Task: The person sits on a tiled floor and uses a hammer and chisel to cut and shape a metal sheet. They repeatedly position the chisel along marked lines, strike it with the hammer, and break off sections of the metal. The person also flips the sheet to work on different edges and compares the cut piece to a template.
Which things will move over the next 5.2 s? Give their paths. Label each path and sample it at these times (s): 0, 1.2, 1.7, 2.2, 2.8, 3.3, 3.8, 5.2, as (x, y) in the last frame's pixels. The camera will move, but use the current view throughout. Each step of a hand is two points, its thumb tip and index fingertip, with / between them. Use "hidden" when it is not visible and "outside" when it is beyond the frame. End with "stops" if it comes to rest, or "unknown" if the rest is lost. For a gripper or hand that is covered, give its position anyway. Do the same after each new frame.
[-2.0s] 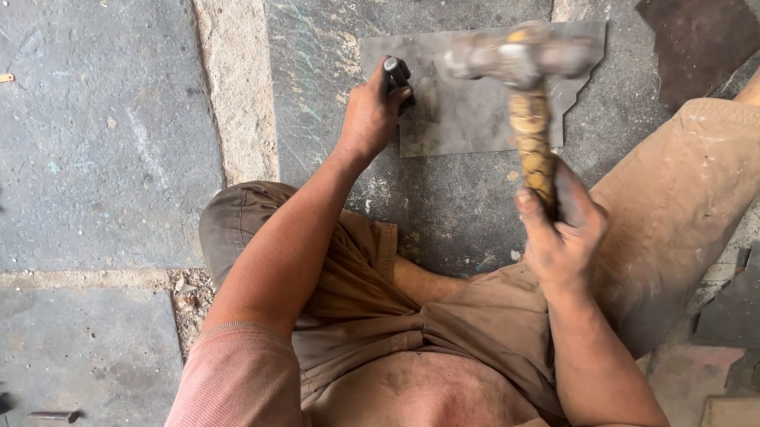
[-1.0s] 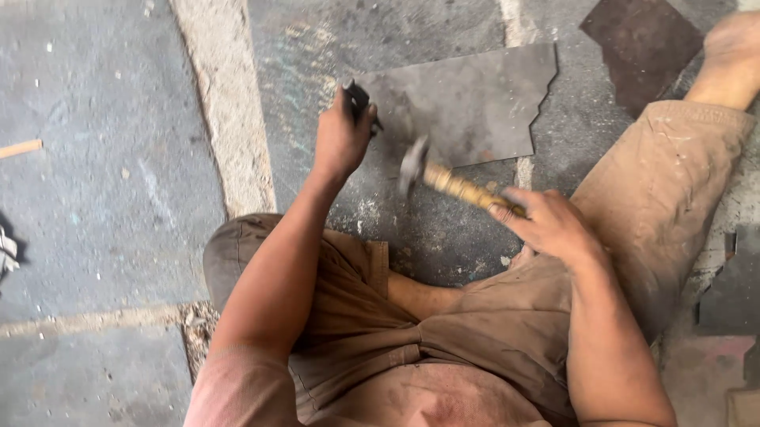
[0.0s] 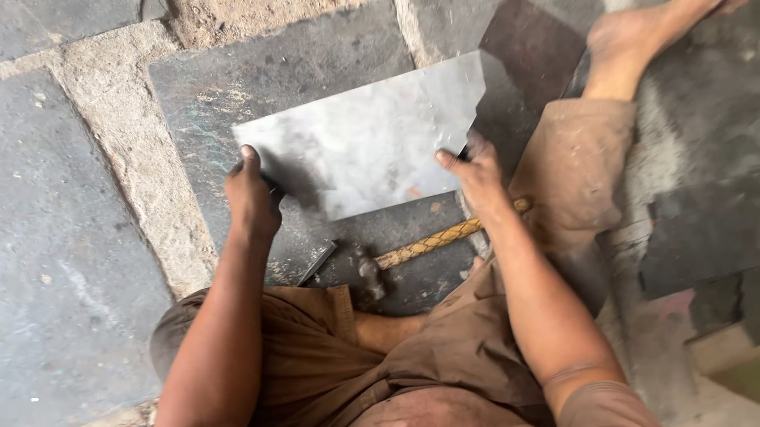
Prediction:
grey metal sheet with stepped edges: (366, 136) (338, 169) (339, 171) (338, 168) (400, 184) (448, 262) (414, 204) (294, 152)
left hand: (246, 144)/(266, 153) (210, 129)/(238, 137) (204, 142)/(231, 155) (191, 154)/(220, 162) (334, 243)/(349, 202) (391, 366)/(431, 285) (370, 263)/(378, 237) (346, 208)/(322, 151)
right hand: (435, 157)/(440, 138) (421, 162)/(469, 104) (421, 165)/(463, 132) (437, 153)/(474, 110) (531, 132)/(507, 125) (513, 151)/(493, 176) (508, 144)/(485, 126) (433, 254)/(431, 222)

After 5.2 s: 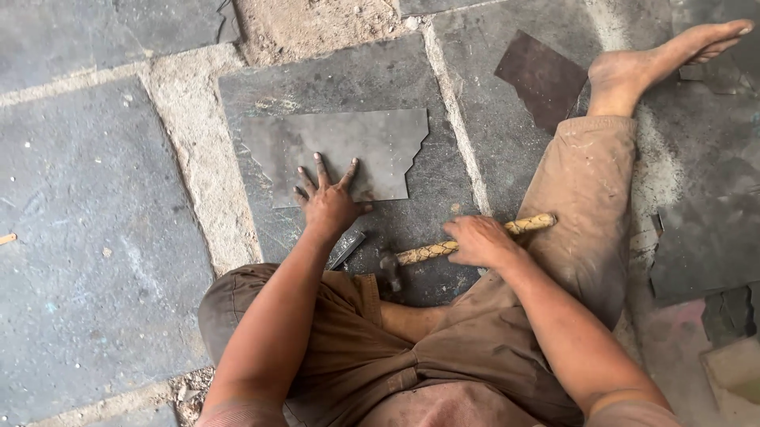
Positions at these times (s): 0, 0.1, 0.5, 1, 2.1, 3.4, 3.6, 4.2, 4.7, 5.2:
ball-peen hammer with yellow patterned handle: (454, 246) (454, 245) (461, 137) (430, 117) (423, 140) (432, 162) (431, 170) (434, 177) (439, 178) (441, 190)
grey metal sheet with stepped edges: (336, 154) (337, 155) (323, 138) stops
left hand: (374, 209)/(357, 159) (373, 206)/(357, 157) (358, 179)/(342, 146) (399, 226)/(397, 196) (404, 221)/(403, 186) (411, 218)/(405, 185) (412, 218)/(405, 184) (409, 214)/(406, 183) (419, 221)/(415, 187) (419, 215)/(419, 185)
right hand: (452, 259)/(450, 230) (455, 258)/(449, 237) (464, 172)/(473, 142) (438, 154)/(446, 122) (442, 173)/(442, 140) (452, 190)/(452, 159) (451, 194)/(448, 163) (457, 199)/(453, 169) (459, 201)/(462, 173) (459, 204)/(453, 176)

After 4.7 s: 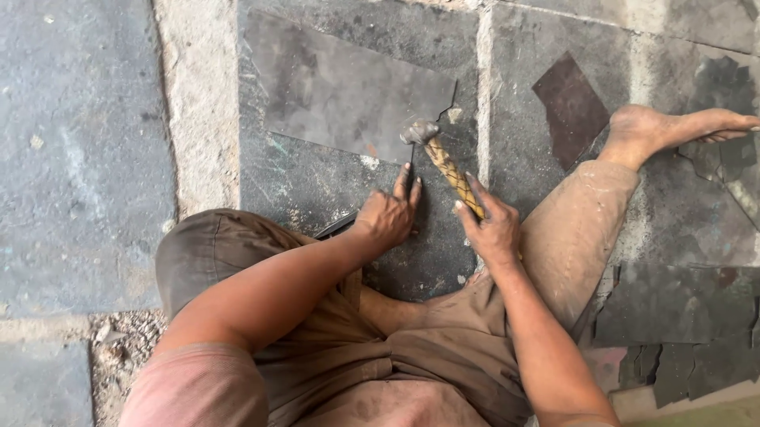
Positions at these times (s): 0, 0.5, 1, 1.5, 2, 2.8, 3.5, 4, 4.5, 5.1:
ball-peen hammer with yellow patterned handle: (454, 178) (451, 192) (454, 178) (471, 179) (470, 184) (466, 179) (497, 142) (495, 130) (491, 145) (553, 170)
short dark steel chisel: (338, 225) (338, 225) (346, 220) (376, 161) (397, 96) (400, 105) (410, 106) (420, 106) (402, 119) (401, 123)
left hand: (413, 213)/(419, 177) (411, 206)/(420, 175) (342, 223)/(325, 199) (365, 158)/(358, 153) (387, 98)/(382, 84) (397, 107)/(391, 112) unknown
right hand: (457, 205)/(470, 178) (455, 207)/(460, 178) (446, 189)/(466, 181) (451, 191)/(470, 181) (445, 197)/(464, 190) (457, 210)/(473, 200) (494, 188)/(507, 173) (485, 172)/(506, 148) (483, 189)/(498, 166) (558, 204)/(560, 194)

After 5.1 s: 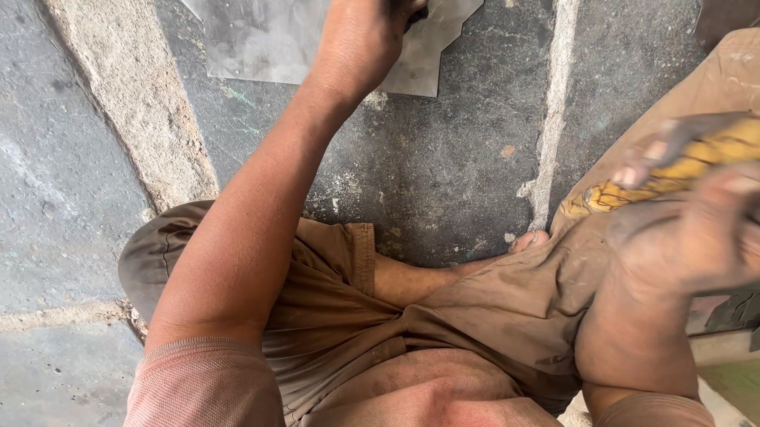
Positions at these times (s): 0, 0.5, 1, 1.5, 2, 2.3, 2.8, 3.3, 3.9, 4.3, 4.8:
ball-peen hammer with yellow patterned handle: (718, 148) (569, 54) (525, 68) (535, 40) (613, 4) (630, 35) stops
short dark steel chisel: (413, 12) outside (472, 132) (476, 134) (436, 185) stops
grey metal sheet with stepped edges: (321, 26) (321, 26) (321, 26) (321, 26) outside outside outside (538, 165) (539, 228) (474, 151) (468, 167)
left hand: outside (430, 6)/outside (454, 140)/(459, 112) (454, 147)/(450, 134) outside outside outside (145, 44)/(226, 62) (173, 56)/(258, 51) (195, 28)/(266, 10) outside
right hand: (697, 166)/(706, 141) (531, 86)/(569, 29) (512, 99)/(539, 70) (514, 71)/(538, 52) (570, 61)/(597, 40) (502, 59)/(528, 28) (565, 1)/(525, 3) (704, 53)/(615, 13) outside/(650, 10) (675, 49)/(592, 29) (699, 41)/outside

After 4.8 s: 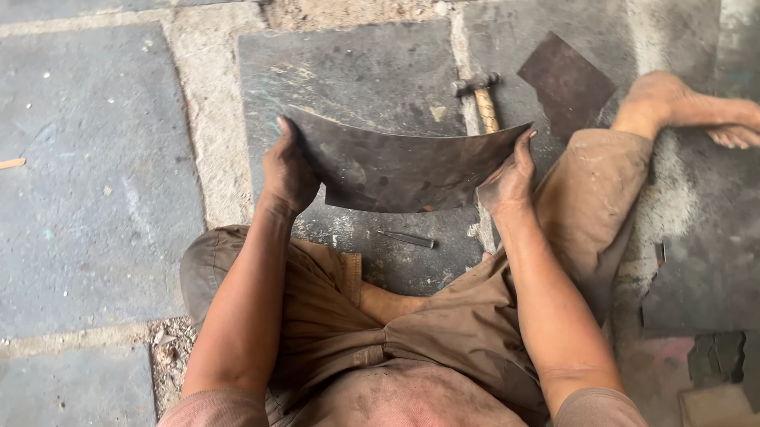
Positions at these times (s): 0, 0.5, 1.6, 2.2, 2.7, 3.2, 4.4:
grey metal sheet with stepped edges: (401, 170) (403, 155) (376, 175) (404, 145) (396, 165) (410, 163) (413, 159)
left hand: (276, 117)/(322, 125) (266, 122)/(281, 117) (328, 150)/(270, 125) (269, 127)/(267, 119) (306, 144)/(269, 124) (312, 156)/(281, 134) (327, 168)/(289, 147)
right hand: (532, 133)/(496, 122) (553, 163)/(530, 139) (477, 205)/(449, 192) (533, 182)/(492, 160) (528, 204)/(488, 172) (535, 192)/(496, 153) (466, 160)/(489, 141)

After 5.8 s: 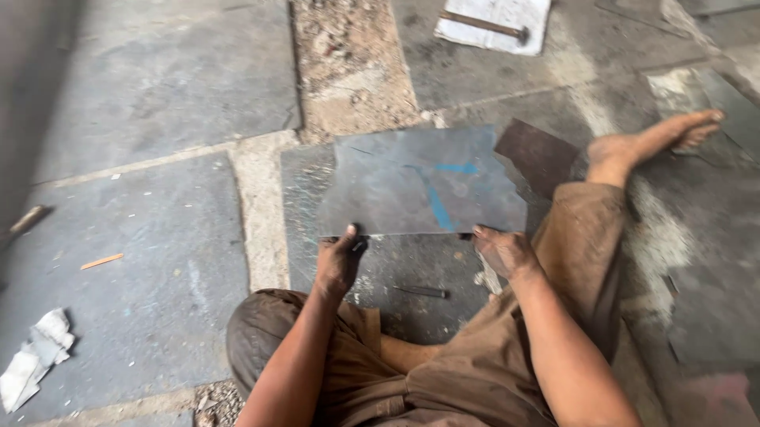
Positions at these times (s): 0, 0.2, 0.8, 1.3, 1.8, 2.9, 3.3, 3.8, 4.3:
grey metal sheet with stepped edges: (422, 183) (418, 185) (424, 190) (421, 202) (412, 217) (423, 228) (424, 229) (360, 233) (303, 236)
left hand: (353, 231)/(352, 226) (354, 228)/(355, 232) (368, 230)/(374, 243) (347, 210)/(311, 197) (346, 207)/(325, 198) (391, 197)/(411, 188) (379, 193)/(406, 183) unknown
right hand: (479, 230)/(477, 208) (478, 228)/(475, 220) (485, 229)/(486, 218) (481, 234)/(481, 209) (473, 241)/(467, 219) (452, 256)/(444, 244) (441, 260)/(441, 244) (379, 300)/(368, 259) (384, 320)/(370, 293)

